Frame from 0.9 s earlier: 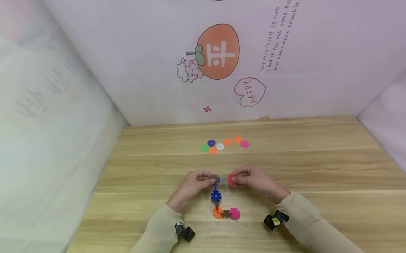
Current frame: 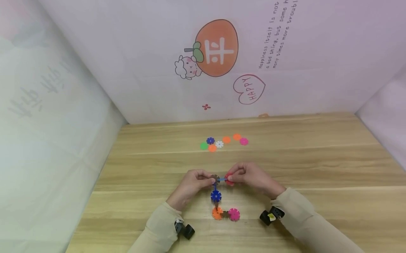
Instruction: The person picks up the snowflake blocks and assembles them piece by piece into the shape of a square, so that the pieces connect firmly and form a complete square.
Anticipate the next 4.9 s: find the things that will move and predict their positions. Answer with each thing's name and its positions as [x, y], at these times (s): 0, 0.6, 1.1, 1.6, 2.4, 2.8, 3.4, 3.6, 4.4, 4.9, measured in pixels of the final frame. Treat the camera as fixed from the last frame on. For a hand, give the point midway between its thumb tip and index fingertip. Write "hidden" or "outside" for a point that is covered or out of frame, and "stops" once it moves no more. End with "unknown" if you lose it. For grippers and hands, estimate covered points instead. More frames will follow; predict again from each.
pink snowflake block: [244, 141] [244, 141] [244, 141] [244, 143] [240, 173] [239, 178] [237, 179] stops
right hand: [232, 178] [237, 170] [252, 147] [249, 143] [245, 176] [243, 182] stops

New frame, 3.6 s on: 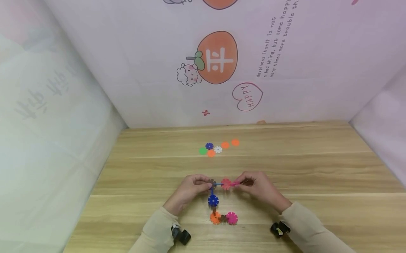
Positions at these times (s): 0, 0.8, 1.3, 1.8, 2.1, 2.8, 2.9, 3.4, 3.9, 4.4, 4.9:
multicolored snowflake block assembly: [213, 201] [213, 203] [212, 203] [211, 202] [211, 203] [210, 207] stops
red snowflake block: [226, 184] [226, 184] [227, 185] [226, 185] [226, 185] [223, 187] [221, 187] [217, 187] stops
pink snowflake block: [235, 183] [234, 184] [234, 184] [234, 184] [233, 184] [232, 184] [228, 184] [224, 183] stops
orange snowflake block: [235, 143] [235, 143] [235, 143] [235, 143] [235, 143] [235, 143] [235, 143] [235, 143] [235, 144] [241, 159] [236, 176]
left hand: [216, 185] [214, 188] [215, 187] [216, 186] [219, 179] [228, 185] [227, 185] [222, 185] stops
right hand: [239, 188] [239, 187] [239, 187] [238, 188] [237, 188] [234, 187] [235, 183] [245, 147] [238, 145] [241, 162] [239, 175]

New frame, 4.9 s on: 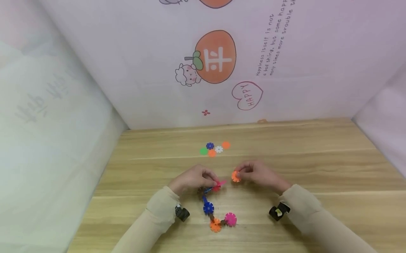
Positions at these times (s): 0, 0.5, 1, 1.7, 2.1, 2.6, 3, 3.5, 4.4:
multicolored snowflake block assembly: [209, 208] [209, 209] [208, 209] [209, 211] [210, 212] [210, 214] [212, 214] [213, 218] [219, 216]
red snowflake block: [217, 187] [216, 188] [216, 188] [214, 190] [216, 190] [216, 192] [211, 190] [207, 193] [205, 198]
pink snowflake block: [223, 183] [222, 184] [222, 185] [220, 186] [221, 186] [219, 188] [213, 184] [209, 187] [207, 192]
orange snowflake block: [236, 176] [230, 180] [230, 182] [227, 183] [228, 182] [227, 183] [217, 176] [211, 178] [209, 182]
left hand: [222, 185] [221, 186] [221, 187] [220, 188] [221, 188] [221, 189] [215, 187] [211, 187] [211, 183]
right hand: [240, 174] [234, 178] [232, 180] [230, 181] [231, 180] [229, 180] [227, 179] [238, 206] [233, 190]

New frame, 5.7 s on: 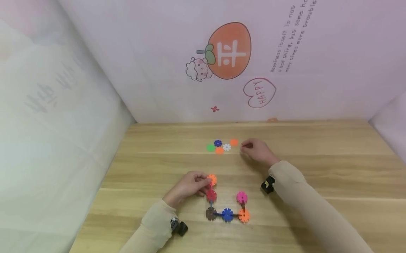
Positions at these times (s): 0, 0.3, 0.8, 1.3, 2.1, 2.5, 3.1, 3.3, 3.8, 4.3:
orange snowflake block: [235, 143] [235, 143] [237, 149] [228, 174] [220, 182] stops
right hand: [245, 147] [241, 141] [241, 151] [232, 177] [224, 186] [223, 187] [221, 186] [225, 184] [241, 156] [232, 145]

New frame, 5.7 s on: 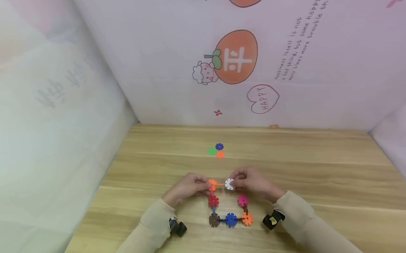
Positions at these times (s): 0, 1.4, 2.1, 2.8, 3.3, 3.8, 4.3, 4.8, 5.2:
orange snowflake block: [220, 155] [220, 155] [220, 155] [224, 160] [236, 178] [236, 182] stops
right hand: [234, 183] [232, 179] [229, 154] [229, 161] [240, 181] [240, 185] [239, 187] stops

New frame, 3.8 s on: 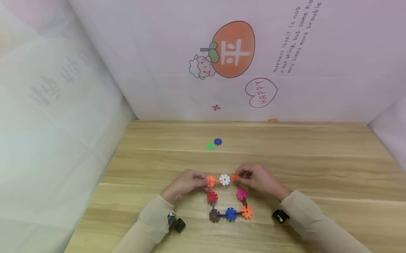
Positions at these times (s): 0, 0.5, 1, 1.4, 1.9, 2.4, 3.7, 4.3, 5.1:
blue snowflake block: [218, 142] [218, 142] [218, 142] [218, 142] [218, 142] [218, 142] [218, 141] [218, 141] [237, 162]
right hand: [239, 181] [238, 182] [237, 183] [237, 184] [236, 183] [242, 176] [224, 141] [222, 141] [241, 161]

